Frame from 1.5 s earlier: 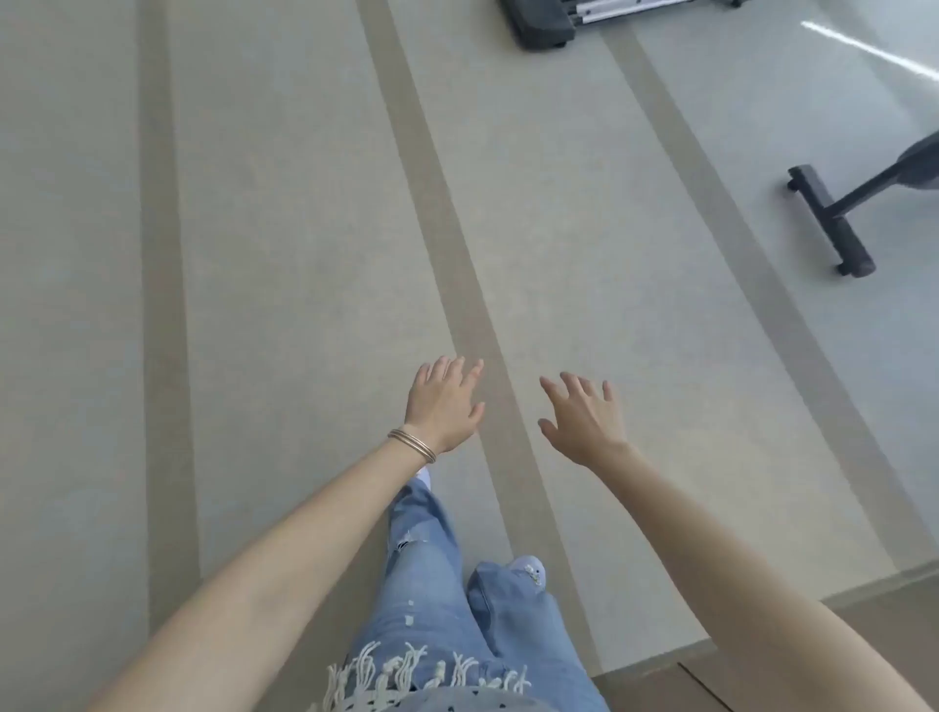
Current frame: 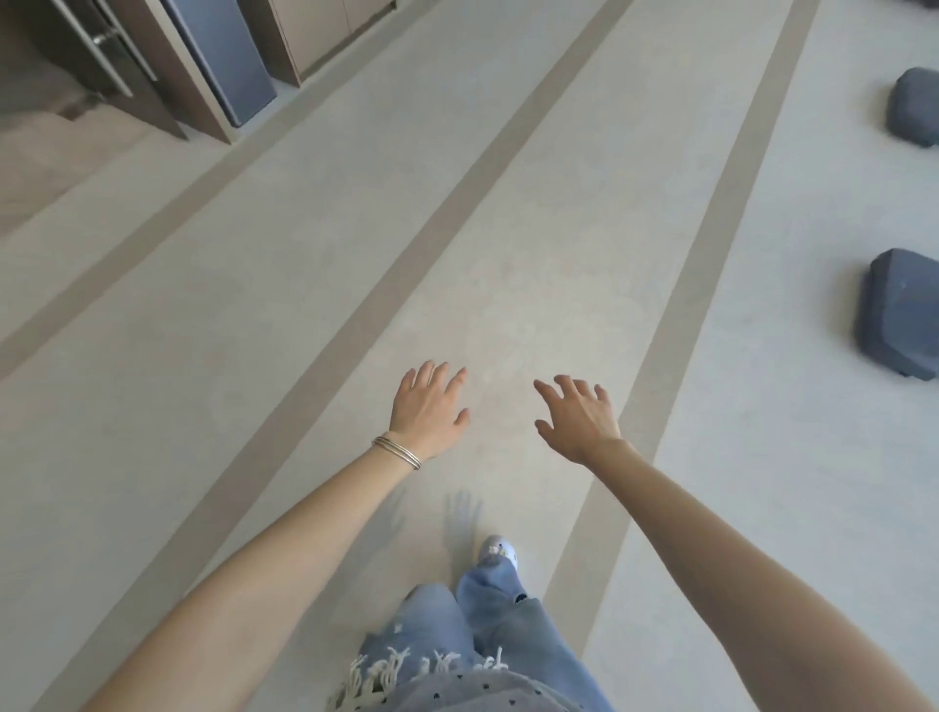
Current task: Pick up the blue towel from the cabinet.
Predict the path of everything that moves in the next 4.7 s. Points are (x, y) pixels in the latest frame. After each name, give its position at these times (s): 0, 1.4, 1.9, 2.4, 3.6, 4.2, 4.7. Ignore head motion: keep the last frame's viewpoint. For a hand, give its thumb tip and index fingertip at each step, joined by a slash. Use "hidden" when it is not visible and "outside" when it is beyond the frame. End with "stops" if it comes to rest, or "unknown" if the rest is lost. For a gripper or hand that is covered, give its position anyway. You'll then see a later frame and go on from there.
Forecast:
left hand: (465, 404)/(460, 363) (418, 164)/(413, 148) (441, 78)/(430, 67) (428, 44)/(420, 34) outside outside outside
right hand: (538, 417)/(540, 377) (469, 165)/(467, 146) (482, 72)/(476, 55) (468, 43)/(463, 30) outside outside outside

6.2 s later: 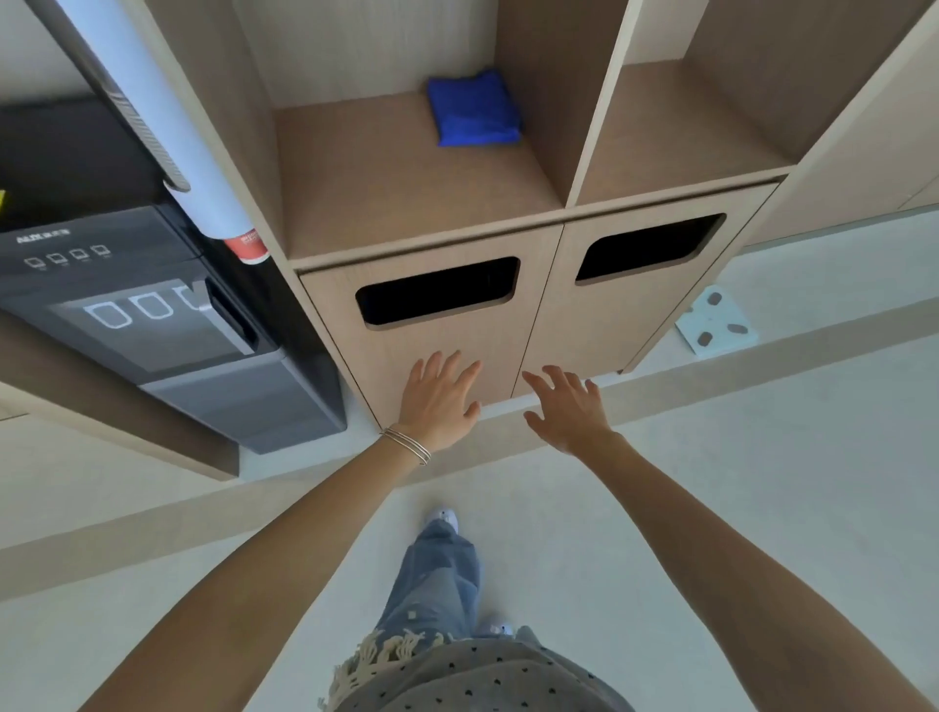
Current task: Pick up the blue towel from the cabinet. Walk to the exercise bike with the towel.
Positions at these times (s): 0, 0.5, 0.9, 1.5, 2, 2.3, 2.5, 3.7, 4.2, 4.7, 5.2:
blue towel: (474, 110) (474, 110) (474, 110) (474, 110) (473, 108) (477, 129) (480, 148) (477, 214) (461, 306) (496, 325) (460, 425)
left hand: (478, 397)/(475, 357) (460, 276)/(460, 240) (451, 243)/(447, 209) (463, 200)/(452, 165) (441, 211)/(427, 177) (438, 221)/(427, 187) (436, 227)/(429, 192) (446, 250)/(443, 202) (438, 288)/(435, 233) (437, 346)/(416, 296) (425, 487)/(373, 456)
right hand: (526, 408)/(527, 367) (499, 285)/(502, 247) (495, 234)/(491, 208) (485, 162)/(478, 135) (476, 163)/(473, 138) (487, 181)/(476, 161) (493, 202)/(481, 184) (487, 237)/(484, 217) (476, 270)/(468, 242) (499, 302)/(482, 287) (460, 407)/(436, 404)

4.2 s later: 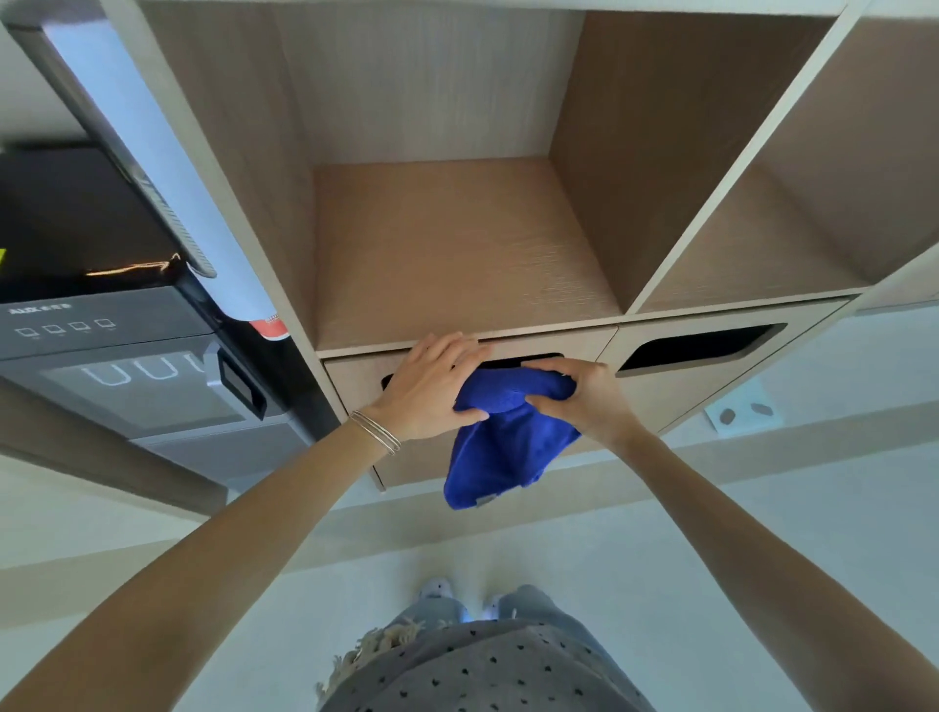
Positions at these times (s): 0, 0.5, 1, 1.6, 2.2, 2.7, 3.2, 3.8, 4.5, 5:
blue towel: (506, 430) (551, 459) (506, 591) outside outside hidden hidden hidden hidden hidden
left hand: (484, 408)/(486, 343) (475, 474)/(456, 411) (449, 658)/(390, 612) outside outside unknown
right hand: (532, 400)/(525, 366) (553, 436)/(534, 416) (499, 563)/(470, 556) outside outside unknown

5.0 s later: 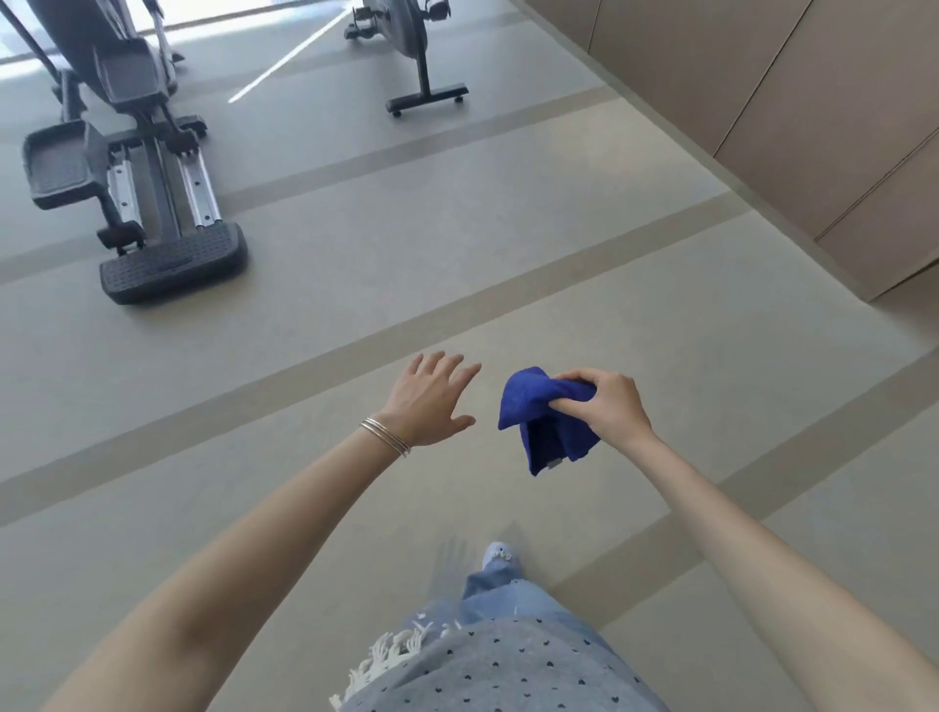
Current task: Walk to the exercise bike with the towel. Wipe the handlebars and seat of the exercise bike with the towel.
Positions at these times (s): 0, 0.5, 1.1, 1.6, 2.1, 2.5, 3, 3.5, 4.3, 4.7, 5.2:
blue towel: (544, 417) (554, 341) (486, 180) (468, 138) (451, 49) (439, 38) outside outside outside outside outside
left hand: (474, 414)/(476, 355) (484, 337)/(480, 291) (425, 195)/(423, 163) (415, 156)/(410, 134) (405, 81)/(396, 64) (394, 61)/(387, 47) outside outside outside outside outside
right hand: (551, 401)/(551, 386) (553, 319)/(552, 306) (488, 163)/(490, 156) (468, 123)/(468, 115) (452, 39)/(450, 34) (437, 27)/(434, 19) outside outside outside outside outside

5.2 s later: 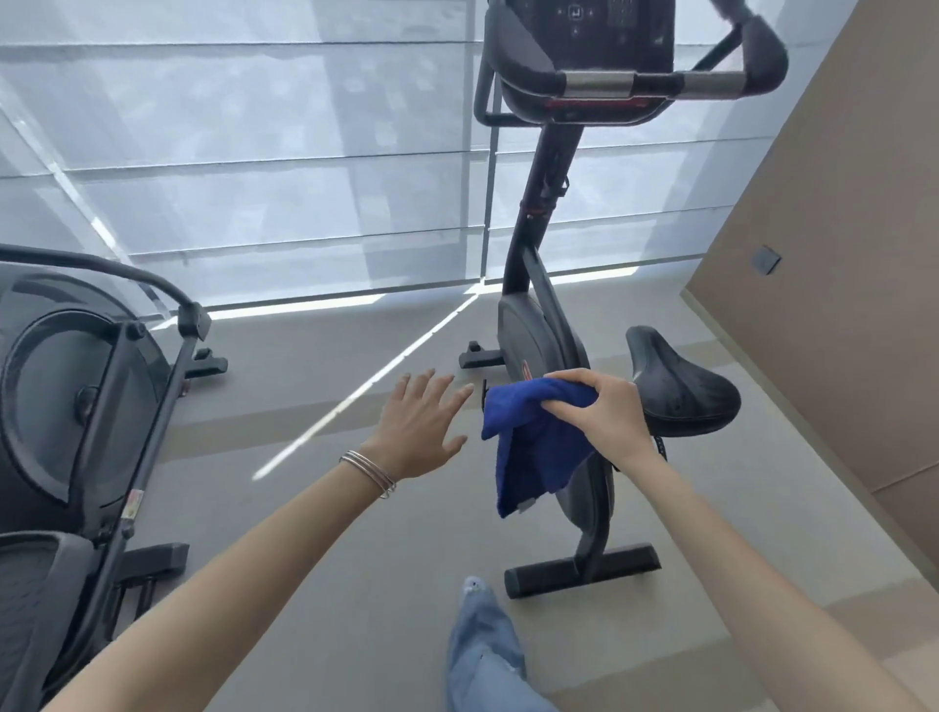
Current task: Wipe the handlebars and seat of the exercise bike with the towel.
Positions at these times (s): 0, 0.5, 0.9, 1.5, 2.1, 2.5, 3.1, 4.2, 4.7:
blue towel: (537, 437) (571, 229) (576, 151) (596, 52) (573, 123) (557, 136) (572, 120) (564, 128) (579, 125)
left hand: (465, 431)/(468, 377) (507, 245)/(511, 200) (516, 156)/(521, 110) (547, 75)/(559, 29) (546, 71)/(549, 54) (546, 73)/(548, 55) (544, 75)/(546, 59) stops
right hand: (544, 398)/(542, 377) (581, 199)/(581, 182) (592, 108)/(593, 90) outside (593, 111)/(590, 97) (607, 55)/(601, 51) (579, 64)/(576, 53) (589, 70)/(599, 53) (607, 82)/(608, 57)

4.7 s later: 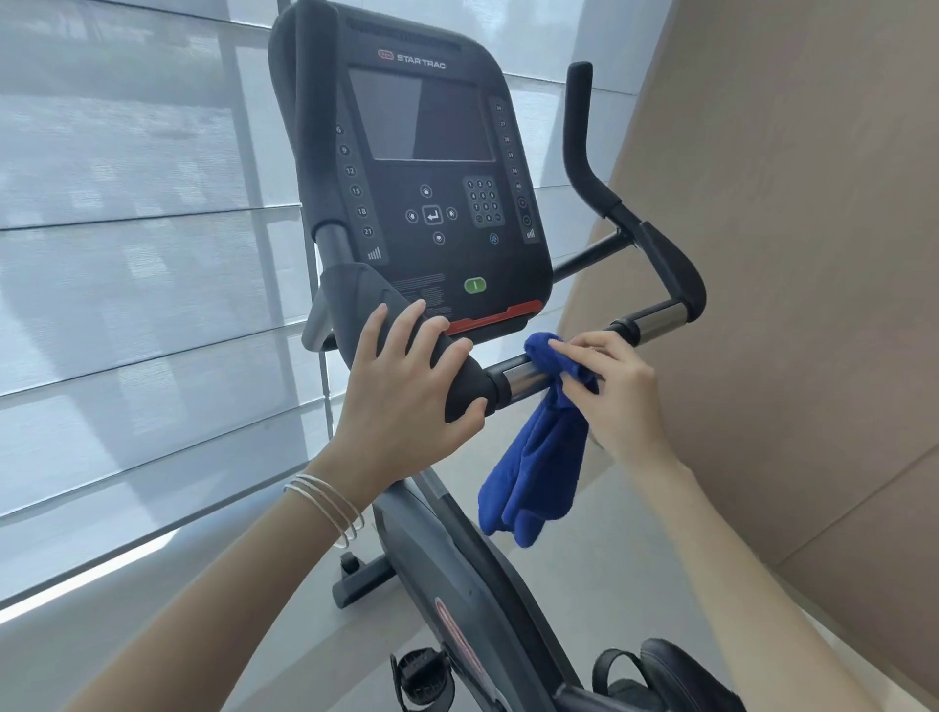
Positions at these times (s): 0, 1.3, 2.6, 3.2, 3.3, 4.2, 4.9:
blue towel: (540, 448) (519, 460) (537, 435) (473, 464) (487, 463) (503, 370) (536, 361)
left hand: (475, 397)/(451, 357) (479, 395)/(448, 362) (463, 388)/(468, 351) (413, 359)/(451, 338) (413, 354)/(453, 336) (348, 270)/(396, 298) (356, 275)/(389, 297)
right hand: (564, 374)/(557, 339) (524, 415)/(535, 384) (541, 369)/(542, 337) (540, 371)/(527, 343) (552, 359)/(537, 337) (522, 350)/(497, 356) (559, 341)/(534, 348)

